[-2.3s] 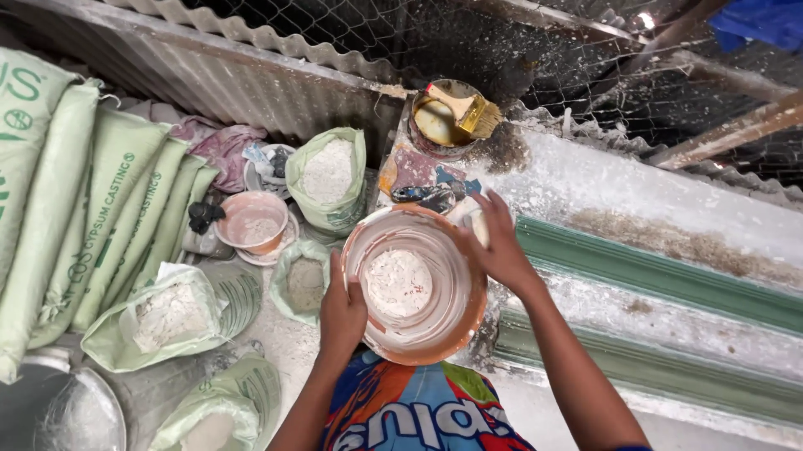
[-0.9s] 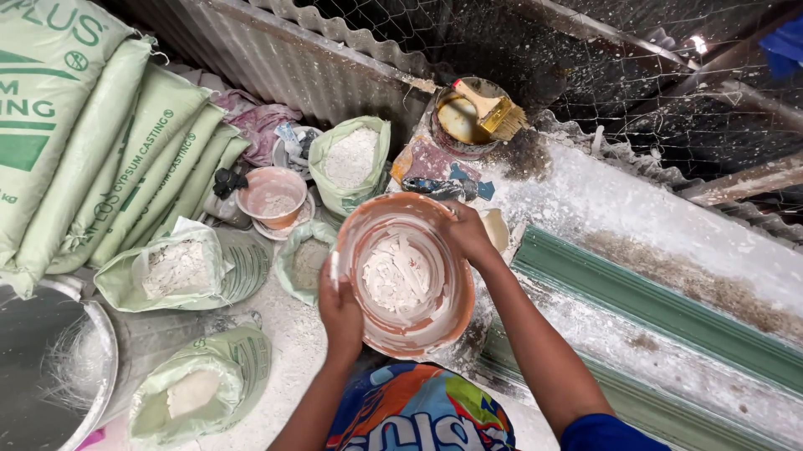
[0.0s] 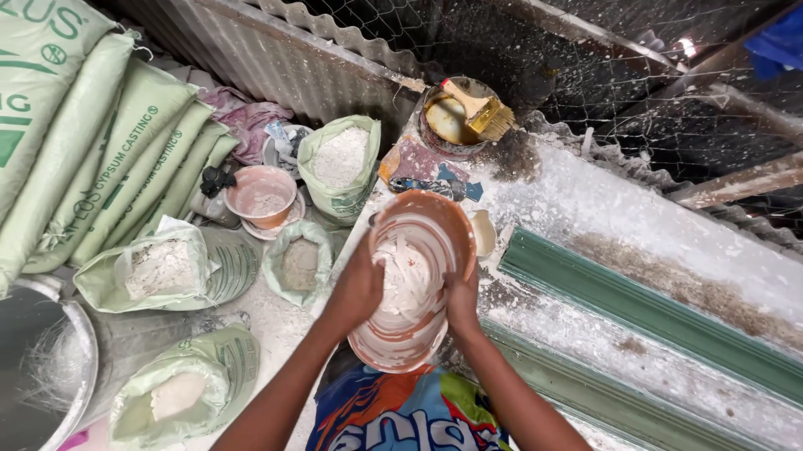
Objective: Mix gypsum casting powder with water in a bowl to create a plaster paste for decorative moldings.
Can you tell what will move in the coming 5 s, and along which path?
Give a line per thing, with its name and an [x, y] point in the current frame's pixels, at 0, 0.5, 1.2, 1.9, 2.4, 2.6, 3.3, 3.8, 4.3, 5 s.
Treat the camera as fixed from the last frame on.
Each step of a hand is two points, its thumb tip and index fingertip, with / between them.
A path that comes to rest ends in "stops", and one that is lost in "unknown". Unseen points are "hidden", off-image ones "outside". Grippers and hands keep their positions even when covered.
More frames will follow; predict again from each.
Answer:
orange plastic mixing bowl: [409, 281] [399, 274] [426, 295] [415, 273] [398, 260] [391, 266] [385, 267] [376, 274] [374, 271] [356, 273]
metal scraper with purple and yellow handle: hidden hidden [402, 206] [347, 250] [419, 266] [378, 245] [342, 245] [328, 219] [305, 259] [304, 226]
left hand: [380, 260]/[374, 231] [339, 277]/[337, 256] [401, 213]/[399, 199] [355, 280]/[354, 257] [401, 285]/[401, 270] [383, 265]/[376, 257] [348, 263]/[336, 261] [311, 232]/[325, 222] [298, 264]/[309, 247] [283, 256]/[286, 255]
right hand: [445, 282]/[470, 249] [455, 263]/[454, 219] [488, 298]/[493, 262] [453, 235]/[448, 206] [433, 202]/[422, 186] [425, 212]/[411, 194] [414, 213]/[401, 195] [393, 212]/[382, 194] [394, 215]/[381, 194] [387, 229]/[356, 203]

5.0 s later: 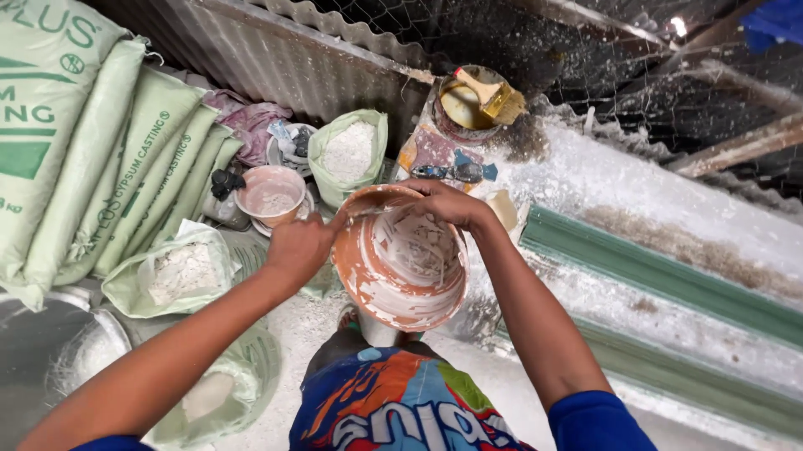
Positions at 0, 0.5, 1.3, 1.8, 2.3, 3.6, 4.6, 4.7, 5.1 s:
orange plastic mixing bowl: [399, 258] [406, 254] [397, 249] [401, 246] [394, 246] [386, 253] [421, 257] [434, 270] [429, 246]
metal scraper with purple and yellow handle: [344, 218] [373, 277] [341, 271] [375, 312] [360, 256] [360, 208] [379, 278] [402, 290] [420, 297]
left hand: [328, 247]/[328, 246] [361, 294]/[363, 284] [332, 288]/[348, 268] [349, 321]/[364, 303] [347, 280]/[347, 277] [344, 229]/[343, 217] [366, 299]/[362, 288] [385, 314]/[385, 303] [410, 318]/[416, 300]
right hand: [426, 214]/[393, 193] [440, 221]/[416, 192] [431, 214]/[410, 183] [443, 215]/[425, 180] [432, 216]/[415, 185] [408, 221]/[394, 189] [468, 243]/[467, 210] [486, 261]/[485, 228] [483, 251]/[501, 230]

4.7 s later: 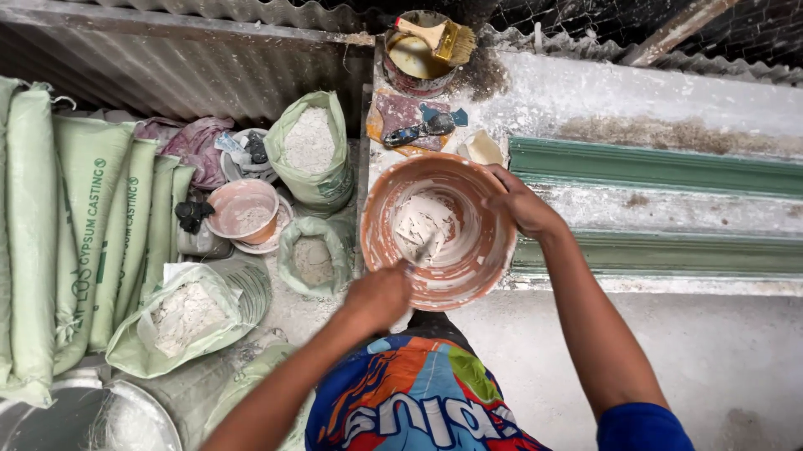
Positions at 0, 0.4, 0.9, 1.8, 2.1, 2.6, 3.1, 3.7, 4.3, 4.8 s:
orange plastic mixing bowl: [438, 231] [426, 209] [412, 224] [407, 221] [404, 219] [387, 216] [380, 217] [374, 211] [376, 210] [381, 210]
metal scraper with purple and yellow handle: [414, 261] [434, 261] [444, 285] [463, 247] [455, 251] [382, 271] [402, 255] [394, 252] [366, 287] [370, 263]
left hand: [407, 288]/[401, 278] [433, 284]/[430, 265] [461, 279]/[455, 278] [468, 241]/[468, 254] [464, 257]/[457, 258] [394, 276]/[386, 274] [409, 262]/[403, 266] [384, 271]/[388, 271] [368, 284]/[366, 285] [369, 270]/[359, 277]
right hand: [486, 205]/[475, 175] [479, 197]/[491, 171] [465, 202]/[470, 186] [463, 203]/[462, 177] [454, 204]/[452, 170] [434, 200]/[410, 160] [428, 196]/[397, 154] [421, 188]/[393, 151] [424, 184]/[396, 148] [432, 189]/[402, 148]

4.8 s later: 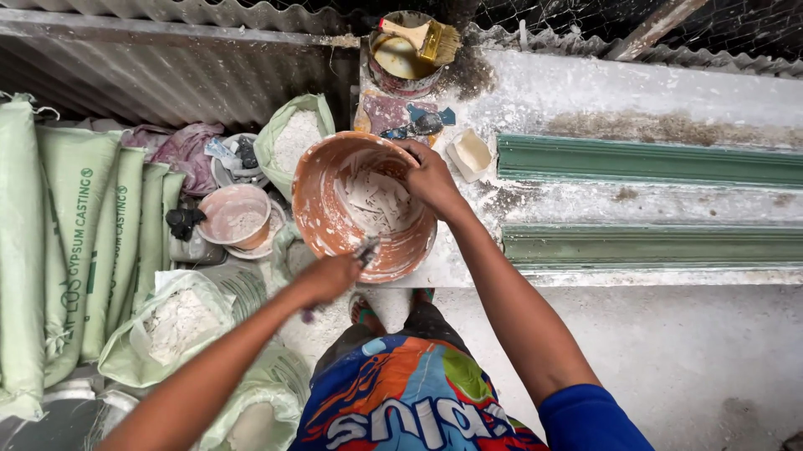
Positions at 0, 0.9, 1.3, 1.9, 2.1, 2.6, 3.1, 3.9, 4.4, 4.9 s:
orange plastic mixing bowl: [364, 207] [372, 210] [399, 239] [390, 235] [387, 231] [389, 236] [394, 250] stops
metal scraper with purple and yellow handle: [356, 261] [392, 253] [416, 247] [425, 279] [398, 270] [425, 265] [401, 272] [429, 243] [427, 255] [426, 267]
left hand: [355, 268]/[346, 275] [400, 256]/[391, 250] [431, 237]/[432, 240] [423, 263]/[419, 269] [412, 249]/[410, 254] [427, 256]/[424, 266] [417, 247]/[413, 253] [429, 236]/[421, 229] [425, 256]/[416, 254] [420, 243]/[415, 248]
right hand: [414, 185]/[383, 144] [425, 189]/[397, 151] [411, 189]/[396, 171] [388, 180]/[380, 170] [392, 178]/[384, 169] [395, 191]/[380, 172] [392, 205]/[373, 184] [402, 208]/[375, 186] stops

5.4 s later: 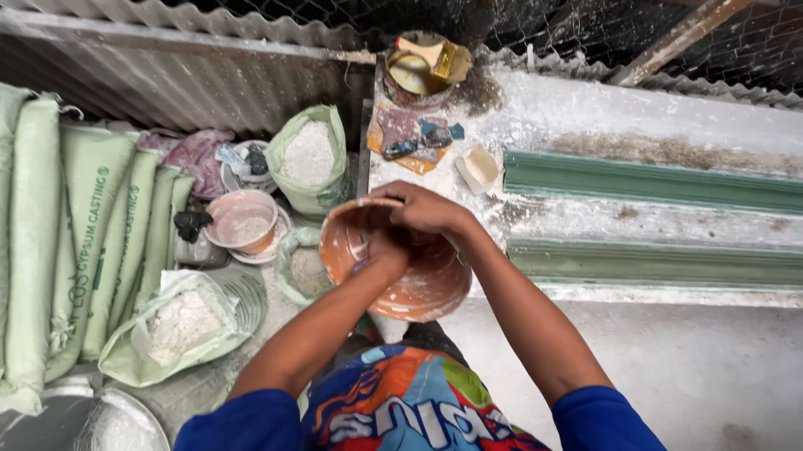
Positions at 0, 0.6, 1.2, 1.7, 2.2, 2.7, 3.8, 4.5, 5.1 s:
orange plastic mixing bowl: [395, 259] [394, 242] [379, 249] [374, 248] [378, 250] [379, 249] [383, 220] [417, 231] [428, 237]
metal scraper with purple and yellow handle: [366, 261] [359, 246] [349, 228] [351, 234] [354, 241] [356, 248] hidden hidden hidden
left hand: [416, 253]/[412, 258] [420, 266]/[418, 267] [380, 226]/[378, 229] [375, 239]/[375, 242] [381, 242]/[379, 243] [391, 231]/[388, 236] [396, 229]/[395, 238] [411, 215]/[409, 220] [418, 199]/[408, 200]
right hand: [394, 218]/[364, 199] [409, 201]/[387, 177] [385, 211]/[367, 185] [393, 210]/[377, 184] [392, 210]/[381, 187] [395, 206]/[386, 182] [411, 190]/[391, 172] [428, 193]/[405, 180] [428, 199]/[401, 191]

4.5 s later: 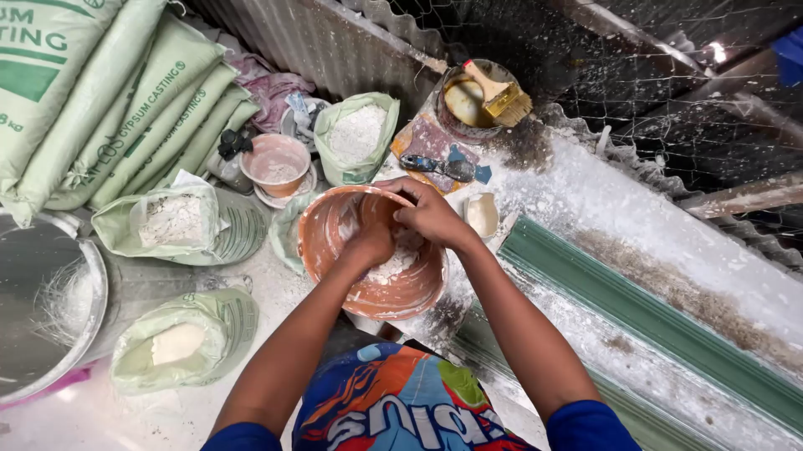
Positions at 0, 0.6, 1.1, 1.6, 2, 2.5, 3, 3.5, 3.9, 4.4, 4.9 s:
orange plastic mixing bowl: [371, 252] [380, 264] [375, 259] [375, 229] [405, 271] [397, 234] [390, 240] [385, 246] [389, 248] [384, 239] [379, 241]
metal scraper with purple and yellow handle: hidden hidden hidden [410, 222] [394, 278] [403, 243] [433, 243] [421, 280] [406, 291] [408, 274] [423, 261]
left hand: [388, 236]/[387, 240] [411, 226]/[403, 222] [414, 237]/[414, 242] [416, 247]/[410, 229] [413, 277]/[412, 280] [419, 242]/[411, 248] [433, 228]/[424, 236] [428, 257]/[423, 258] [424, 265]/[417, 270] [418, 261]/[418, 270] [429, 230]/[427, 243]
right hand: [401, 222]/[386, 200] [399, 228]/[376, 208] [393, 225]/[371, 202] [436, 229]/[451, 194] [433, 234]/[419, 191] [446, 204]/[440, 182] [415, 207]/[400, 178] [411, 216]/[385, 185] [408, 218]/[378, 187] [409, 211]/[387, 177] [400, 205]/[377, 178]

